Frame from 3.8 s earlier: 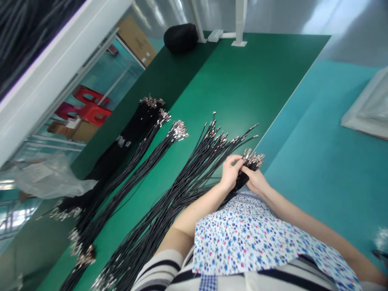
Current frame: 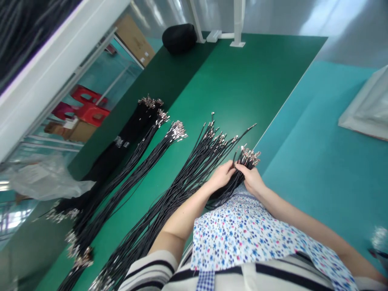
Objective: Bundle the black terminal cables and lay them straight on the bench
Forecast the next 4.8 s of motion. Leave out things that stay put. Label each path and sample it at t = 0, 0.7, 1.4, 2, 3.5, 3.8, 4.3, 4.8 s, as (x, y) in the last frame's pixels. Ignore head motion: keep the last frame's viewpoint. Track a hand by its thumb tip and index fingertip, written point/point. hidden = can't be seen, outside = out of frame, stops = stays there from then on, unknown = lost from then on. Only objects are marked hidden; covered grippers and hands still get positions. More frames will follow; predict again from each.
bundle of black terminal cables: (228, 188) (226, 184) (228, 182) (224, 185) (219, 188) (218, 188) stops
left hand: (235, 170)/(236, 169) (231, 169)/(233, 172) (240, 145)/(239, 146) (235, 165)/(232, 169) (213, 167)/(212, 167) (223, 175)/(219, 172) (199, 164)/(198, 166) (198, 145)/(198, 146)

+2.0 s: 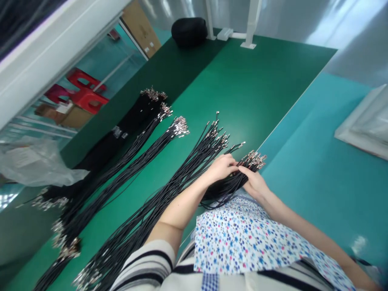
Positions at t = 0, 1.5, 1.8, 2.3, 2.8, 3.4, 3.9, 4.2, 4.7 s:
bundle of black terminal cables: (226, 186) (220, 188) (219, 188) (215, 188) (216, 187) (222, 197) (220, 189) (220, 188) (223, 187)
left hand: (238, 167)/(234, 171) (214, 166)/(212, 166) (223, 176)/(219, 172) (201, 162)/(199, 164) (201, 143)/(200, 144) (234, 183)/(235, 176) (219, 161)/(218, 162) (226, 160)/(225, 162) (222, 143)/(222, 142)
right hand: (239, 168)/(238, 164) (242, 163)/(242, 169) (241, 163)/(241, 168) (241, 162)/(242, 167) (241, 162)/(242, 168) (237, 170)/(239, 167) (239, 171)/(240, 172) stops

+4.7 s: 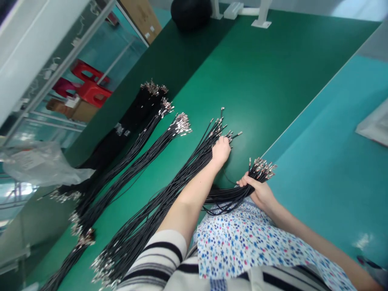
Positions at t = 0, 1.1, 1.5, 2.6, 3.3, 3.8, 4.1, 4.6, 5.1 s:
bundle of black terminal cables: (227, 196) (226, 198) (223, 195) (222, 198) (222, 196) (226, 206) (222, 195) (224, 193) (226, 204)
left hand: (227, 144)/(226, 142) (228, 147)/(225, 145) (220, 147)/(218, 147) (214, 159)/(213, 160) (222, 169)/(225, 172) (237, 188)/(236, 186) (233, 178)/(229, 180) (222, 145)/(223, 145) (245, 176)/(246, 176)
right hand: (245, 176)/(245, 179) (246, 177)/(247, 178) (244, 171)/(245, 173) (245, 175)/(246, 177) (241, 174)/(241, 167) (241, 174)/(242, 172) (241, 172)/(242, 168) (242, 169)/(242, 169) (245, 174)/(245, 167)

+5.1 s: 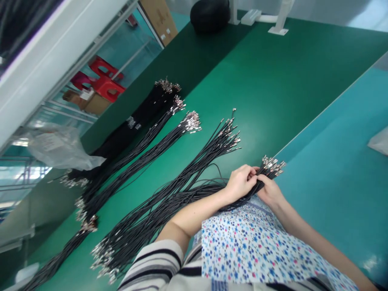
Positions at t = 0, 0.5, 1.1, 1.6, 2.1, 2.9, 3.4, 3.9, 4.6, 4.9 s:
bundle of black terminal cables: (233, 202) (232, 190) (230, 190) (231, 192) (230, 191) (230, 190) (217, 209) (170, 246) (190, 195) (195, 208)
left hand: (255, 176)/(256, 176) (241, 157)/(241, 159) (230, 147)/(233, 146) (219, 149)/(222, 146) (211, 158)/(212, 155) (232, 168)/(236, 159) (215, 207)/(213, 187) (163, 231)/(169, 219) (184, 162)/(187, 160) (198, 177)/(200, 176)
right hand: (255, 175)/(254, 167) (252, 170)/(254, 168) (251, 168)/(252, 166) (253, 170)/(254, 168) (253, 171)/(254, 168) (232, 163)/(231, 156) (201, 196)/(190, 187) (153, 226)/(160, 211) (217, 156)/(219, 158) (217, 153)/(219, 157)

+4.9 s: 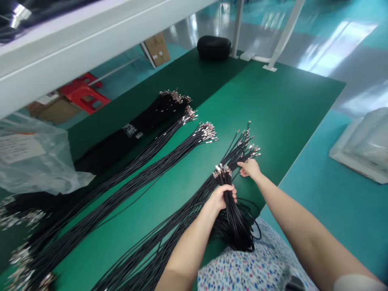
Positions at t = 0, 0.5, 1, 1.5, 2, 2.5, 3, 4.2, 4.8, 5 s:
bundle of black terminal cables: (238, 226) (241, 224) (234, 218) (234, 214) (236, 218) (238, 218) (239, 210) (245, 222) (237, 217) (236, 218)
left hand: (233, 189)/(232, 188) (233, 191)/(230, 184) (221, 186)/(218, 182) (217, 186)/(215, 184) (219, 188)/(218, 185) (224, 188)/(222, 184) (224, 180)/(221, 179) (238, 196)/(235, 190) (222, 189)/(221, 186) (221, 190)/(220, 187)
right hand: (237, 163)/(240, 167) (235, 183)/(237, 188) (225, 183)/(227, 186) (237, 176)/(237, 179) (241, 162)/(242, 165) (243, 176)/(244, 176) (231, 178)/(229, 178) (230, 185)/(237, 192) (246, 161)/(251, 169) (244, 163)/(247, 166)

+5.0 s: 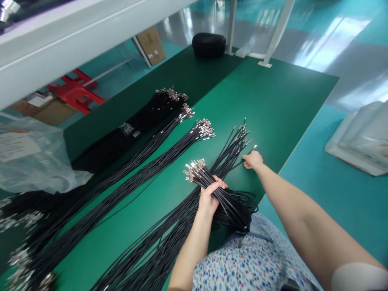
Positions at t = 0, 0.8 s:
bundle of black terminal cables: (234, 209) (236, 221)
left hand: (219, 183)/(218, 180) (226, 193)/(220, 184)
right hand: (242, 157)/(245, 160) (219, 187)/(221, 190)

